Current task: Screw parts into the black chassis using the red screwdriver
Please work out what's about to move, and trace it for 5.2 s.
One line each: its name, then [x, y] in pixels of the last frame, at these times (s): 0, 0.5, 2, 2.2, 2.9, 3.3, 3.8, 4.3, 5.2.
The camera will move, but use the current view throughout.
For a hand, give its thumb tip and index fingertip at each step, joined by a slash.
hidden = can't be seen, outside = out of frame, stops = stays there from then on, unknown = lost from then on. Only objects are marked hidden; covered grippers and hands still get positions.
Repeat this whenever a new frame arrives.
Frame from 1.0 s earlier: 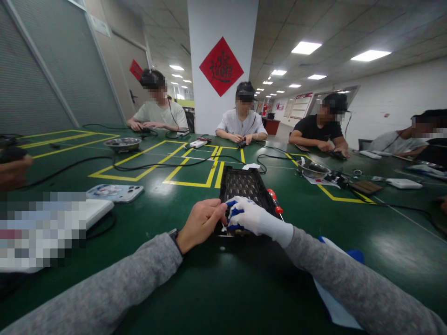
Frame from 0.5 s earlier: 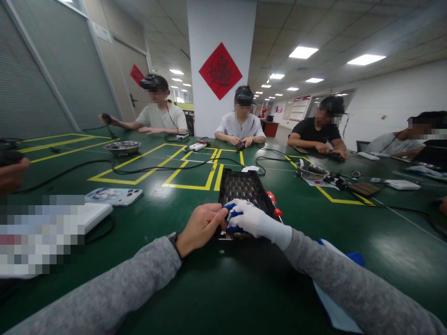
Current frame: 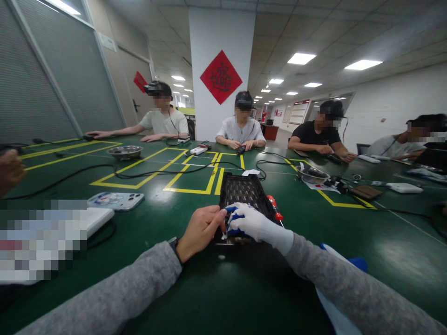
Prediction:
left hand: [225, 212]/[225, 231] [224, 206]/[223, 219] [227, 210]/[224, 222] [220, 205]/[222, 221] [222, 209]/[227, 234] [223, 210]/[227, 235] [224, 210]/[227, 235] [225, 210]/[229, 232] [232, 226]/[230, 234]
right hand: [230, 225]/[227, 226] [235, 200]/[231, 201] [232, 211]/[234, 213] [230, 217]/[233, 220] [230, 228]/[230, 229] [230, 230]/[230, 230] [230, 227]/[230, 229] [238, 209]/[234, 211] [241, 203]/[238, 206]

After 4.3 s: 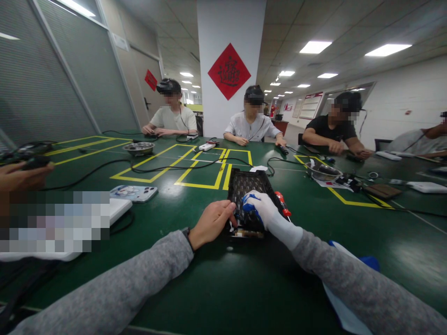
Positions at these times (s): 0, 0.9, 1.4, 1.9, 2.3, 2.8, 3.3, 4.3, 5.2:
red and black screwdriver: [286, 212] [286, 212] [291, 203] [298, 192] [263, 182] [264, 183] [264, 184] [266, 184] [272, 181]
left hand: [234, 204]/[238, 225] [241, 220]/[238, 227] [237, 212]/[235, 216] [230, 206]/[229, 207] [237, 205]/[239, 205] [243, 208]/[245, 212] [247, 213]/[245, 220] [241, 206]/[242, 226] [232, 207]/[239, 194]
right hand: [246, 204]/[243, 206] [249, 198]/[247, 201] [258, 181]/[257, 184] [285, 186]/[291, 194] [266, 174]/[258, 176] [266, 181]/[259, 179] [265, 181]/[258, 180] [268, 181]/[259, 179] [278, 176]/[267, 173]

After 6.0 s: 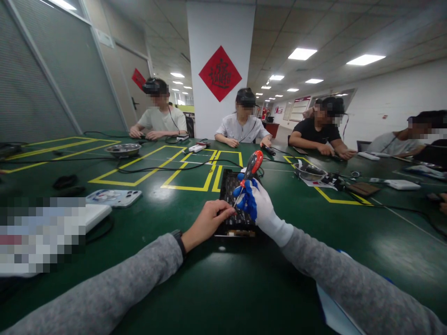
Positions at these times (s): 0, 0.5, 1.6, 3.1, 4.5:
right hand: [249, 181]/[243, 178] [248, 182]/[240, 184] stops

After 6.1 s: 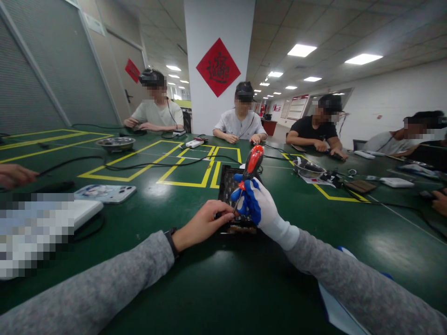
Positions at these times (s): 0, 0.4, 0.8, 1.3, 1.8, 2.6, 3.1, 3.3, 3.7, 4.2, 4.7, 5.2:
red and black screwdriver: [244, 181] [246, 181] [245, 182] [264, 181] stops
left hand: [234, 216]/[237, 217] [234, 217]/[237, 217] [234, 215]/[236, 217] [225, 204]/[221, 207] [226, 203]/[221, 212] [228, 207]/[225, 207] stops
right hand: [249, 181]/[239, 178] [251, 180]/[240, 177] [249, 181]/[240, 177] [261, 178]/[260, 175] [260, 177]/[257, 177] [262, 177]/[254, 174] [261, 178]/[254, 175] [264, 178]/[256, 174] [261, 178]/[254, 174] stops

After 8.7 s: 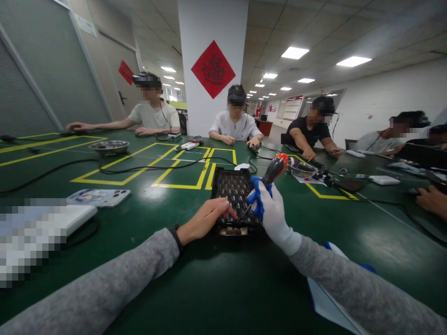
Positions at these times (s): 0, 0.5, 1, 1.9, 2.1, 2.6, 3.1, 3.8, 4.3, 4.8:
red and black screwdriver: [261, 188] [262, 188] [261, 187] [263, 187] [267, 187] [257, 179] [250, 177] [247, 179] stops
left hand: [229, 201]/[236, 219] [228, 202]/[237, 219] [228, 203]/[237, 221] [229, 205]/[237, 223] [220, 194]/[230, 198] [212, 199]/[220, 188] [241, 208]/[241, 210] [241, 212]/[240, 214] [241, 213]/[241, 214] [239, 204]/[238, 207]
right hand: [262, 184]/[254, 184] [259, 184]/[253, 184] [259, 185]/[253, 183] [261, 184]/[254, 183] [268, 183]/[260, 180] [253, 175]/[249, 172] [252, 181]/[244, 176] [251, 182]/[243, 180] stops

